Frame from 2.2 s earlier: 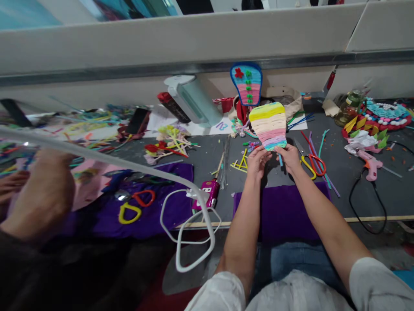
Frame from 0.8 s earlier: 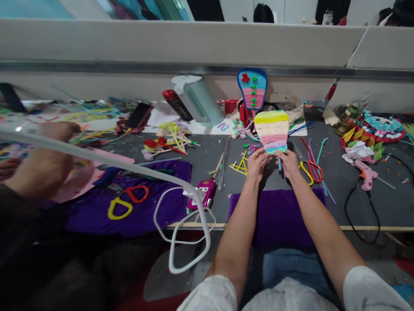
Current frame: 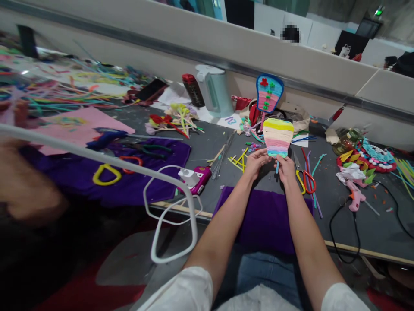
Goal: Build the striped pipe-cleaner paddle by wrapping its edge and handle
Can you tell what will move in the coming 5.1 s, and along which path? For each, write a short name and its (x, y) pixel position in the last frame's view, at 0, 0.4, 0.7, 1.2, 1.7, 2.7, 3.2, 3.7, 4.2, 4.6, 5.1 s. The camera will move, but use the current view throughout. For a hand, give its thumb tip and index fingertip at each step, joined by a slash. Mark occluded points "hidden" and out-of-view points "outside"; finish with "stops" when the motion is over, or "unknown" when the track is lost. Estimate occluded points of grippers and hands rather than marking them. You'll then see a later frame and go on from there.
striped pipe-cleaner paddle: (278, 138) (276, 139) (276, 139) (275, 136) (274, 137) (273, 141) (276, 143) (274, 142) (281, 139) (253, 124) (244, 125)
left hand: (269, 157)/(269, 150) (270, 156)/(268, 150) (270, 157)/(269, 150) (269, 156)/(267, 149) (269, 156)/(268, 150) (270, 157)/(270, 148) (272, 158)/(272, 151) (276, 160)/(272, 153) (278, 164)/(277, 160) (262, 150)/(258, 153) (251, 147)/(252, 147)
right hand: (276, 156)/(277, 156) (276, 155)/(277, 156) (276, 155)/(277, 156) (275, 155)/(276, 156) (274, 155)/(275, 156) (285, 151)/(283, 153) (284, 155)/(285, 155) (281, 155)/(284, 157) (286, 153)/(288, 155) (292, 152)/(290, 152) (301, 178)/(303, 173)

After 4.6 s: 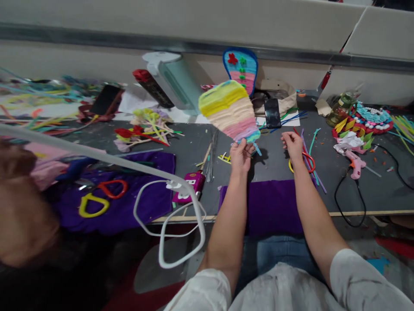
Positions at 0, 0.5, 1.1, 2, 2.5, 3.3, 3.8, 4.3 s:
striped pipe-cleaner paddle: (232, 112) (222, 116) (239, 116) (188, 119) (254, 112) (246, 112) (245, 115) (244, 116)
red and yellow scissors: (305, 162) (305, 162) (305, 162) (305, 162) (305, 162) (305, 162) (305, 162) (298, 157)
left hand: (250, 139)/(247, 143) (237, 138)/(238, 138) (247, 139)/(247, 140) (216, 142)/(220, 134) (255, 141)/(257, 143) stops
right hand: (283, 134)/(281, 135) (298, 159)/(300, 153) (296, 159)/(300, 150) (313, 137)/(311, 139) (258, 162)/(256, 163) (265, 149)/(262, 146) (311, 150)/(310, 151) (303, 159)/(302, 151)

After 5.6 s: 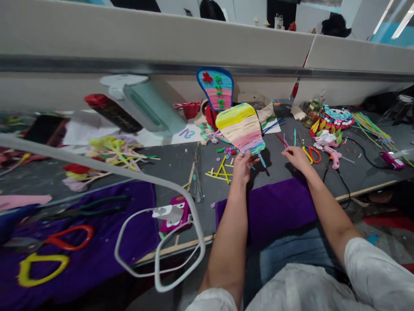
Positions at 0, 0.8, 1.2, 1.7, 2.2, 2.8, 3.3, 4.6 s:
striped pipe-cleaner paddle: (241, 129) (256, 139) (255, 141) (254, 142) (237, 142) (236, 141) (234, 144) (244, 141)
left hand: (251, 151)/(252, 151) (259, 155)/(259, 154) (260, 156)/(258, 153) (257, 156)/(254, 153) (242, 152)/(240, 150) (241, 151)/(240, 149) (237, 152)/(236, 151) (253, 154)/(248, 148)
right hand: (283, 153)/(283, 156) (268, 150)/(268, 152) (265, 152)/(266, 154) (270, 150)/(269, 153) (292, 160)/(291, 159) (284, 137)/(286, 135) (270, 129)/(269, 129) (260, 148)/(263, 151)

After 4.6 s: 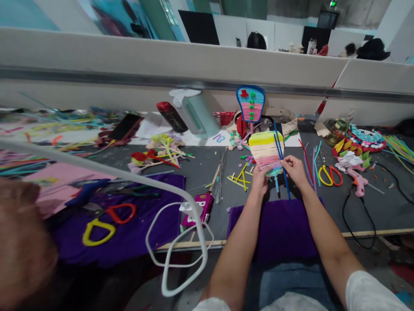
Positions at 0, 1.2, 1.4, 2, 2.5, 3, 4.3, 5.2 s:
striped pipe-cleaner paddle: (267, 152) (264, 158) (264, 158) (273, 161) (273, 162) (278, 163) (277, 176) (274, 180)
dark blue pipe cleaner: (281, 157) (276, 179) (275, 177) (279, 179) (282, 174) (304, 163) (312, 156) (300, 150)
dark blue pipe cleaner: (283, 159) (281, 181) (280, 180) (292, 168) (290, 177) (314, 174) (296, 186) (296, 186)
left hand: (273, 166)/(270, 160) (270, 164)/(266, 160) (272, 165)/(267, 160) (278, 167)/(273, 161) (275, 166)/(270, 163) (276, 169)/(274, 164) (265, 164)/(266, 157) (265, 159)/(262, 160)
right hand: (281, 161)/(283, 164) (275, 182)/(279, 184) (274, 179)/(279, 181) (288, 163)/(290, 165) (284, 174)/(285, 177) (302, 158)/(301, 161) (309, 151)/(307, 149) (305, 145)/(302, 150)

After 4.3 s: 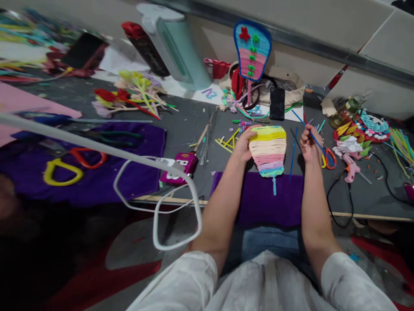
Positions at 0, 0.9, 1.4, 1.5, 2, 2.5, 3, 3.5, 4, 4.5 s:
dark blue pipe cleaner: (312, 136) (300, 126) (300, 125) (301, 125) (301, 124) (301, 123) (302, 123) (292, 131) (280, 135) (276, 134)
left hand: (258, 134)/(260, 127) (259, 128)/(255, 129) (261, 130)/(255, 131) (261, 129)/(254, 132) (260, 129)/(255, 131) (258, 127)/(257, 131) (259, 129)/(256, 131) (252, 128)/(248, 129) stops
right hand: (310, 129)/(308, 128) (307, 122)/(302, 126) (309, 120)/(302, 125) (309, 120)/(302, 125) (308, 119)/(302, 124) (309, 118)/(303, 123) (308, 119)/(302, 124) (294, 134)/(291, 130) (281, 139)/(283, 138) (277, 139)/(281, 142)

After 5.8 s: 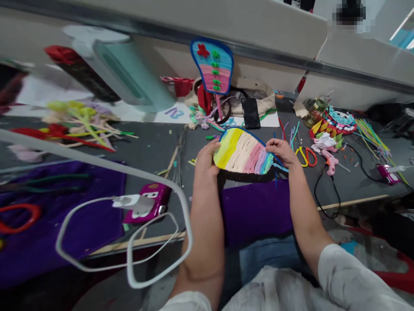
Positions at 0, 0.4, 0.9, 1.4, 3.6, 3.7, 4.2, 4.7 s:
striped pipe-cleaner paddle: (244, 153) (252, 153) (253, 153) (251, 152) (239, 139) (240, 139) (244, 142) (243, 142)
dark blue pipe cleaner: (256, 136) (261, 136) (262, 136) (260, 134) (210, 111) (195, 99) (223, 111) (216, 114)
dark blue pipe cleaner: hidden hidden hidden hidden (277, 161) (274, 161) (269, 164) (256, 173)
left hand: (222, 144)/(219, 143) (229, 147)/(226, 146) (230, 148)/(230, 146) (227, 147)/(230, 143) (215, 140)/(214, 139) (216, 141)/(215, 140) (228, 142)/(225, 140) (225, 142)/(222, 139)
right hand: (265, 149)/(267, 147) (271, 146)/(270, 141) (275, 144)/(274, 142) (278, 149)/(273, 141) (279, 148)/(278, 142) (283, 144)/(281, 139) (264, 144)/(262, 139) (243, 163)/(241, 163)

